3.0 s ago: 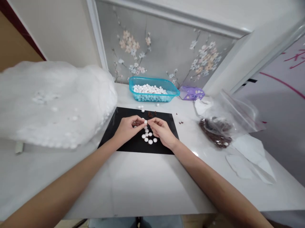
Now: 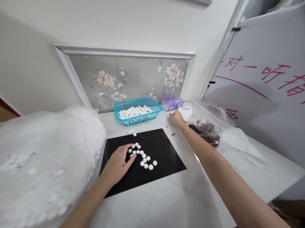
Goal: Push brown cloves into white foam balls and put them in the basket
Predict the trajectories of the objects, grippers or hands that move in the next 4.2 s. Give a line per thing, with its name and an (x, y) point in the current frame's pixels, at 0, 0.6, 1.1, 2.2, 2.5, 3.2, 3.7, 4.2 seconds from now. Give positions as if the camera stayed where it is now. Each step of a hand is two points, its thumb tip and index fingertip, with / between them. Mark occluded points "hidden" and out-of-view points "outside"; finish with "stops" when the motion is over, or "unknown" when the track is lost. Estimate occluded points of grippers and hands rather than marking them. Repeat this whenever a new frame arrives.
teal plastic basket: (138, 111) (138, 111) (138, 111) (134, 114) (133, 116) (130, 118) (131, 121) (132, 121)
left hand: (134, 155)/(133, 146) (134, 157)/(133, 147) (132, 159)/(136, 154) (126, 153)/(125, 160) (124, 153)/(124, 160) (119, 148)/(119, 156) stops
right hand: (169, 113)/(171, 112) (138, 144)/(140, 144) (144, 171)/(147, 151) (132, 103)/(135, 109) unknown

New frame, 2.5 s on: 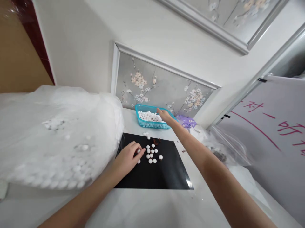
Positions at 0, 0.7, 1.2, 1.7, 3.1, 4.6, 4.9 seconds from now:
teal plastic basket: (153, 118) (152, 120) (148, 122) (148, 123) (153, 123) stops
left hand: (144, 149)/(141, 155) (141, 142)/(137, 150) (140, 140)/(137, 148) (139, 140)/(137, 148) (141, 141)/(138, 148) (140, 144)/(141, 148) (151, 167)/(154, 170)

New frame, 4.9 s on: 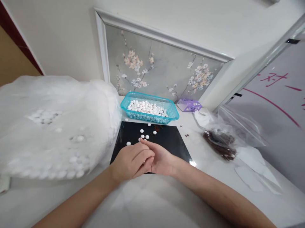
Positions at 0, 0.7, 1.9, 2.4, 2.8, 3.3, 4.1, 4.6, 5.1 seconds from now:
handful of white foam balls: (149, 143) (144, 147) (160, 107) hidden hidden hidden hidden hidden hidden
small bunch of white foam balls: hidden hidden (143, 139) (143, 139) (143, 139) (143, 142) (147, 141) (147, 142) (159, 147)
left hand: (148, 155)/(151, 158) (131, 131)/(135, 136) (137, 131)/(137, 134) (126, 126)/(131, 131) (132, 130)/(135, 134) (133, 130)/(135, 134) (140, 140)/(142, 139) (139, 137)/(141, 138) (139, 137)/(141, 139)
right hand: (140, 140)/(140, 153) (146, 143)/(138, 140) (159, 101)/(158, 104) (138, 153)/(137, 139) (137, 153)/(139, 137) (141, 154)/(141, 141) (142, 151)/(144, 131) (140, 148)/(143, 138) (153, 148)/(158, 145)

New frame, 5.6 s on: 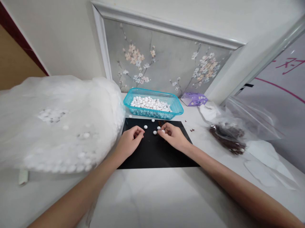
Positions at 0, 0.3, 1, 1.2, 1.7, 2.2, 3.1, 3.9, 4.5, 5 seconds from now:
white foam ball: (155, 132) (155, 132) (155, 132) (155, 132) (150, 141) (150, 141) (150, 141) (150, 141) (158, 138) (158, 139)
brown clove: hidden hidden hidden hidden hidden (152, 139) hidden hidden (160, 136) (160, 136)
left hand: (143, 132)/(145, 134) (142, 131)/(143, 134) (138, 134)/(138, 133) (138, 140)/(138, 138) (152, 143)/(150, 135) (153, 144)/(149, 132) (154, 143)/(151, 137) (155, 143)/(151, 138) (159, 137)/(161, 139) (158, 136)/(161, 140)
right hand: (158, 131)/(162, 132) (157, 100)/(162, 101) (161, 136)/(159, 134) (159, 134)/(159, 135) (158, 138)/(154, 139) (156, 141)/(152, 143) (156, 142)/(153, 144) (155, 141)/(155, 143) (163, 136)/(162, 137) (163, 137)/(161, 137)

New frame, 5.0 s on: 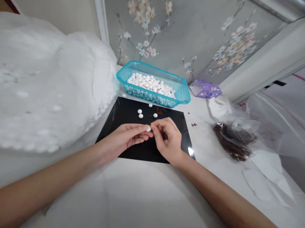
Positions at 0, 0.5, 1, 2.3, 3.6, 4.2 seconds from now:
white foam ball: (149, 129) (148, 128) (147, 127) (148, 127) (176, 80) hidden
left hand: (148, 126)/(152, 131) (147, 125)/(151, 131) (146, 125)/(150, 129) (146, 125)/(151, 129) (144, 126)/(151, 126) (140, 129)/(146, 118)
right hand: (154, 128)/(152, 128) (151, 133)/(151, 127) (150, 133)/(150, 128) (147, 133)/(150, 128) (177, 82)/(179, 79) (161, 131)/(158, 129)

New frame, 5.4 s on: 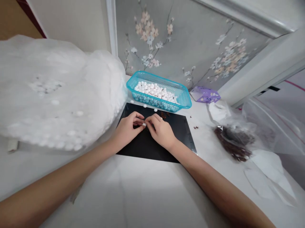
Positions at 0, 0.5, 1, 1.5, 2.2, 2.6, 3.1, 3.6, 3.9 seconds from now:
left hand: (146, 125)/(144, 120) (145, 126)/(145, 122) (144, 126)/(145, 122) (145, 126)/(144, 122) (144, 125)/(142, 118) (143, 122)/(141, 117) (140, 116)/(139, 116) stops
right hand: (147, 123)/(145, 123) (149, 128)/(143, 124) (152, 132)/(144, 129) (151, 130)/(144, 128) (147, 128)/(143, 123) (146, 126)/(144, 126) (177, 97)/(173, 93) (180, 100)/(178, 99) (174, 105)/(174, 106)

